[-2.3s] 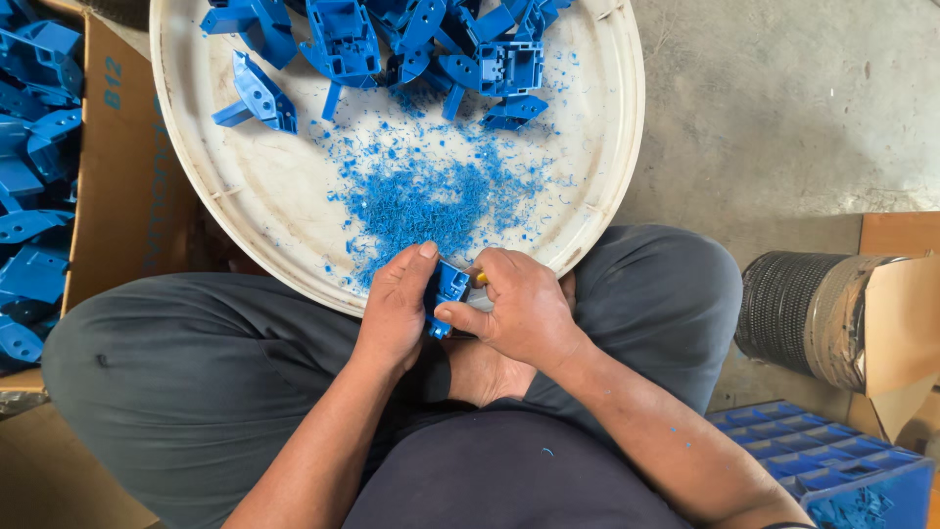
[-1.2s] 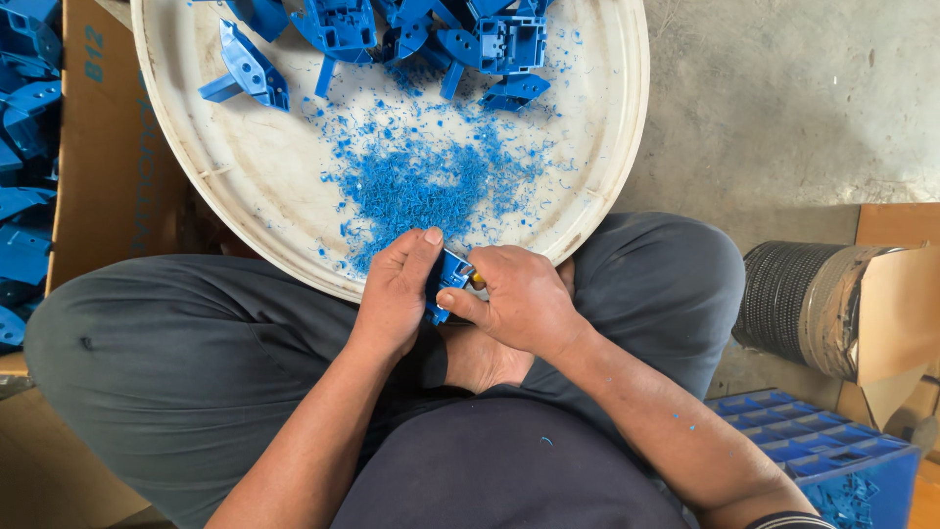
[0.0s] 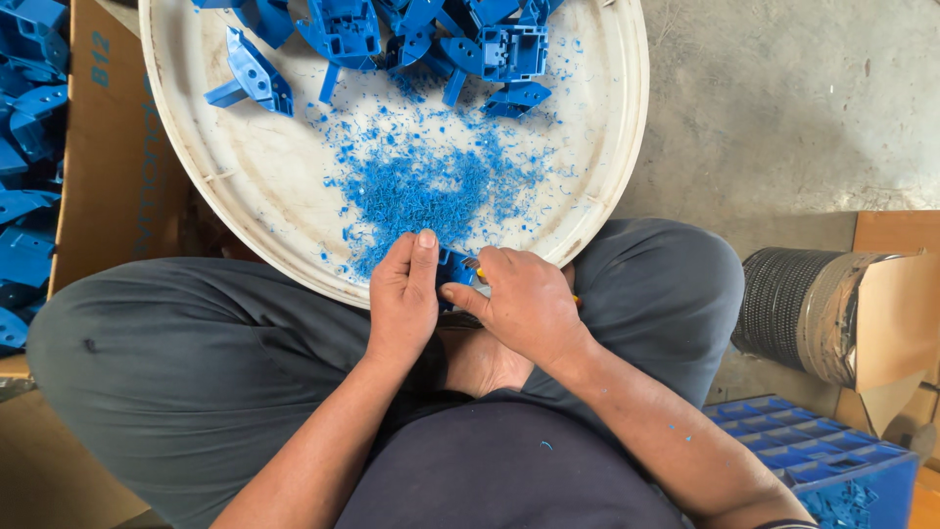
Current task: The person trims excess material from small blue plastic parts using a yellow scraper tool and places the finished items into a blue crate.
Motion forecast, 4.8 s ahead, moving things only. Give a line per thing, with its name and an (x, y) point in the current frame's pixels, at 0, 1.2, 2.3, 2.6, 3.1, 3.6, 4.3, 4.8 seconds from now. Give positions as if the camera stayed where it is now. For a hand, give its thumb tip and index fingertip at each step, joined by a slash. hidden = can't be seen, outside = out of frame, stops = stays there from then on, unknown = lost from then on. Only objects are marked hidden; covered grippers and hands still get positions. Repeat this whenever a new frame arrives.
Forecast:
yellow scraper knife: (482, 273) (476, 274) (470, 269) (471, 273) (470, 276) (470, 281) stops
left hand: (428, 236)/(431, 272) (435, 261)/(431, 249) (429, 235)/(439, 254) (435, 238)/(443, 259) (437, 236)/(440, 262) (440, 238)/(439, 266) (436, 230)/(436, 257) (436, 227)/(437, 256)
right hand: (447, 295)/(487, 275) (437, 295)/(476, 285) (432, 338)/(468, 269) (432, 339)/(471, 273) (431, 331)/(466, 273) (432, 332)/(470, 281) (430, 323)/(472, 289) (431, 319)/(473, 288)

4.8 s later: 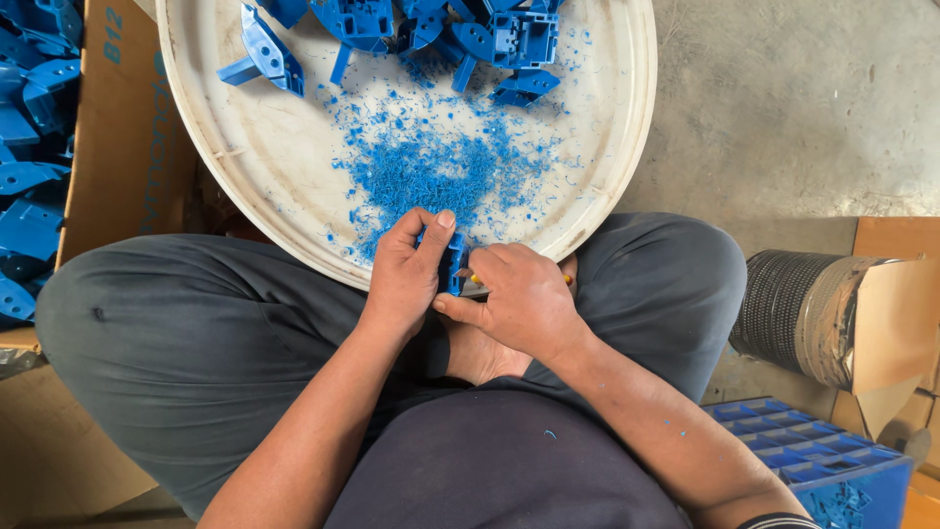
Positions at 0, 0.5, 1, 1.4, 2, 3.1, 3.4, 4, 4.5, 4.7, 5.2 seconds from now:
blue plastic part: (452, 263) (452, 267) (452, 262) (449, 258) (440, 243) (444, 264) (447, 273) (455, 247) (460, 240) (458, 241) (462, 247)
yellow scraper knife: (477, 278) (478, 270) (476, 278) (476, 299) (484, 262) (483, 245) (498, 250) (524, 269) (514, 257) (514, 258) (501, 256)
left hand: (447, 217)/(446, 246) (451, 217)/(449, 246) (446, 213)/(445, 244) (431, 207)/(437, 233) (400, 214)/(412, 222) (421, 215)/(436, 228) (432, 214)/(442, 235) (434, 188)/(446, 213) (449, 185)/(452, 198) (446, 179)/(449, 198) (456, 193)/(454, 213)
right hand: (438, 308)/(481, 280) (438, 319)/(481, 269) (434, 313)/(486, 283) (438, 308)/(479, 303) (446, 279)/(481, 271) (485, 241)/(499, 239) (466, 239)/(484, 237) (498, 275)/(509, 271) (505, 257)/(513, 241) (505, 258)/(514, 241) (454, 289)/(487, 251)

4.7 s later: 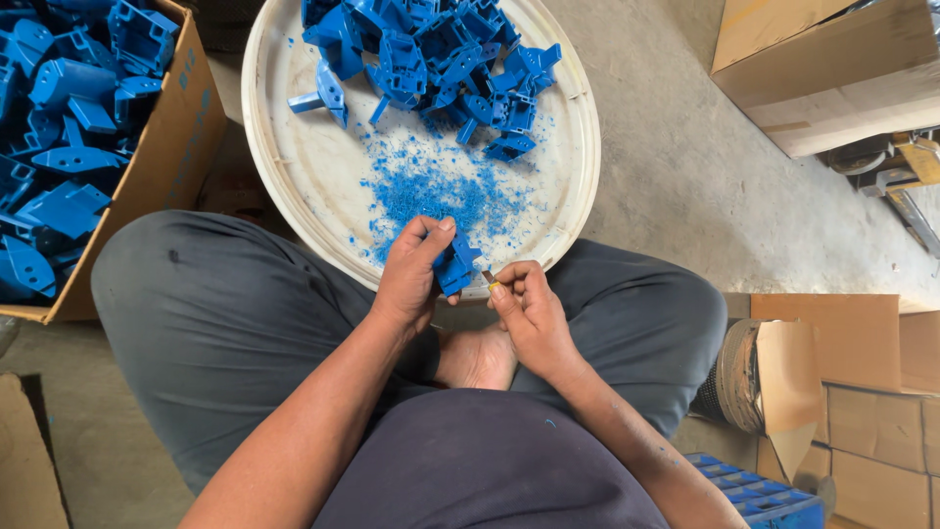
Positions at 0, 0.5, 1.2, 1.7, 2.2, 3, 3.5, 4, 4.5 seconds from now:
yellow scraper knife: (496, 285) (487, 279) (474, 291) (479, 269) (474, 265) (480, 269) (470, 285) (472, 294) (477, 287)
left hand: (450, 213)/(449, 231) (453, 228)/(447, 248) (452, 236)/(443, 256) (445, 219)/(429, 245) (453, 204)/(432, 232) (459, 208)/(428, 235) (463, 232)/(430, 256) (457, 233)/(436, 252) (455, 225)/(444, 243)
right hand: (490, 283)/(496, 273) (449, 303)/(475, 278) (444, 305)/(469, 295) (448, 294)/(469, 275) (448, 285)/(468, 269) (450, 293)/(468, 271) (440, 312)/(469, 290) (433, 321)/(476, 300) (440, 314)/(463, 288)

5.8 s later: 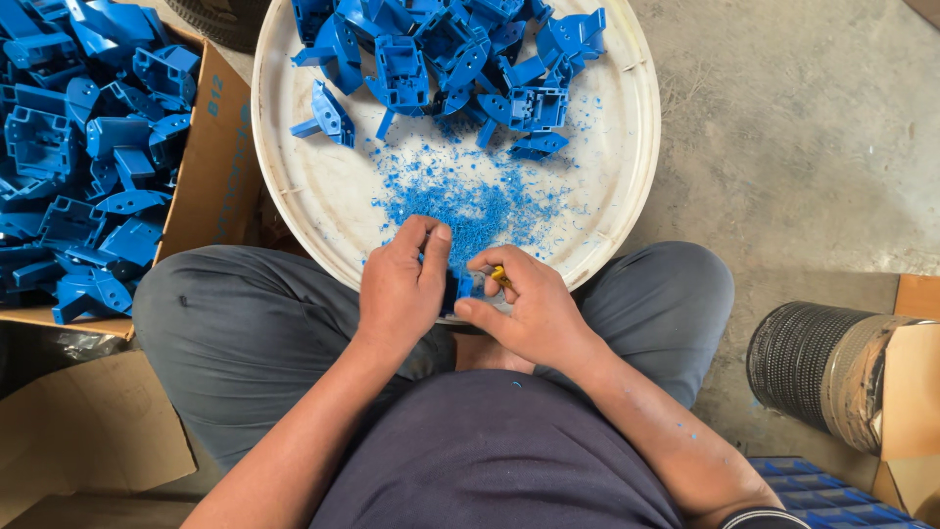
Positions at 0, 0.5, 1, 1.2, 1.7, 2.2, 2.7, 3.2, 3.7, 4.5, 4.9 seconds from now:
blue plastic part: (454, 282) (453, 276) (428, 261) (428, 248) (420, 237) (430, 243) (426, 242) (427, 241) (426, 239) (431, 237) (425, 227)
yellow scraper knife: (499, 275) (501, 267) (491, 292) (476, 323) (453, 281) (441, 286) (444, 286) (455, 282) (459, 284) (475, 273) (457, 268)
left hand: (444, 231)/(442, 236) (394, 225)/(390, 200) (400, 210)/(420, 231) (412, 195)/(405, 214) (409, 186)/(398, 201) (420, 198)/(409, 208) (418, 196)/(404, 205) (415, 197)/(404, 208) (408, 192)/(397, 211) (413, 193)/(402, 208) (416, 193)/(405, 181)
right hand: (462, 312)/(475, 268) (470, 267)/(485, 272) (481, 276)/(464, 252) (477, 290)/(452, 278) (460, 292)/(430, 292) (453, 298)/(422, 304) (451, 301)/(440, 309) (460, 297)/(448, 281) (460, 298)/(451, 275) (470, 287)/(464, 273) (461, 291)/(453, 266)

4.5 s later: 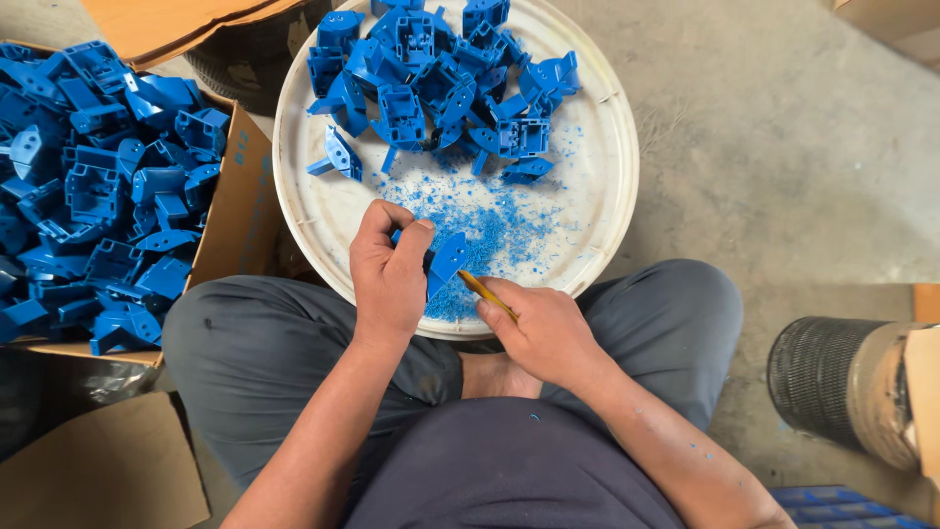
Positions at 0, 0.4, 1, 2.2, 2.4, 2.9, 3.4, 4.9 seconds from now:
blue plastic part: (442, 262) (437, 253) (436, 257) (441, 260) (433, 253) (463, 278) (441, 277) (441, 302)
yellow scraper knife: (486, 294) (468, 289) (470, 294) (462, 307) (496, 281) (503, 271) (501, 289) (468, 317)
left hand: (424, 223)/(415, 237) (426, 223)/(417, 213) (431, 226)/(420, 235) (433, 232)/(423, 236) (416, 229)/(412, 232) (465, 277)/(460, 254) (464, 318)/(455, 261) (473, 343)/(466, 297)
right hand: (481, 307)/(476, 295) (472, 310)/(465, 288) (479, 311)/(475, 305) (470, 325)/(460, 316) (485, 301)/(482, 294) (486, 294)/(491, 288) (490, 302)/(483, 271) (470, 331)/(475, 311)

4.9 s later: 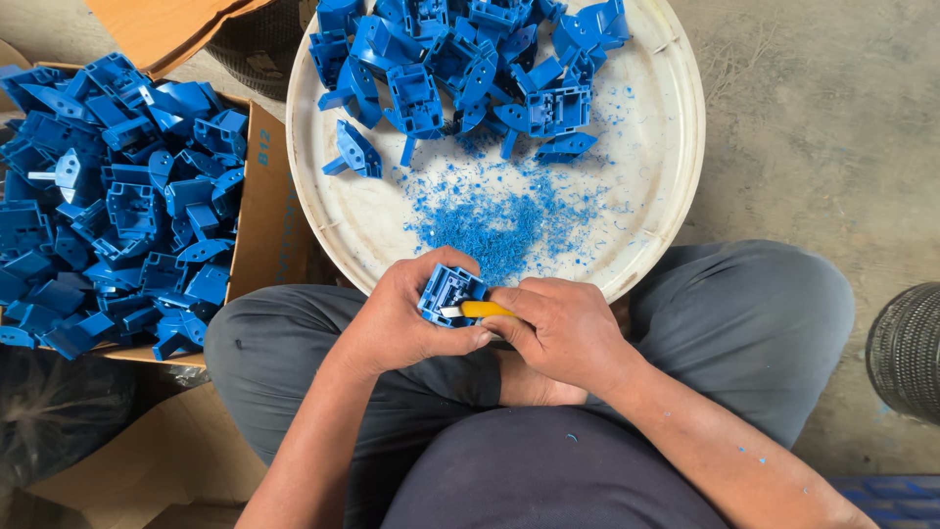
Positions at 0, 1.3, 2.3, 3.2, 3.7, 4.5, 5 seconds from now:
yellow scraper knife: (485, 309) (489, 294) (498, 304) (499, 303) (501, 302) (499, 297) (502, 289)
left hand: (487, 340)/(479, 289) (507, 302)/(466, 262) (498, 336)/(476, 274) (494, 337)/(479, 278) (496, 339)/(482, 279) (502, 322)/(476, 273) (500, 317)/(478, 268)
right hand: (488, 325)/(493, 301) (505, 309)/(485, 285) (501, 315)/(500, 299) (501, 315)/(499, 298) (501, 316)/(502, 301) (502, 311)/(505, 294) (512, 293)/(507, 297)

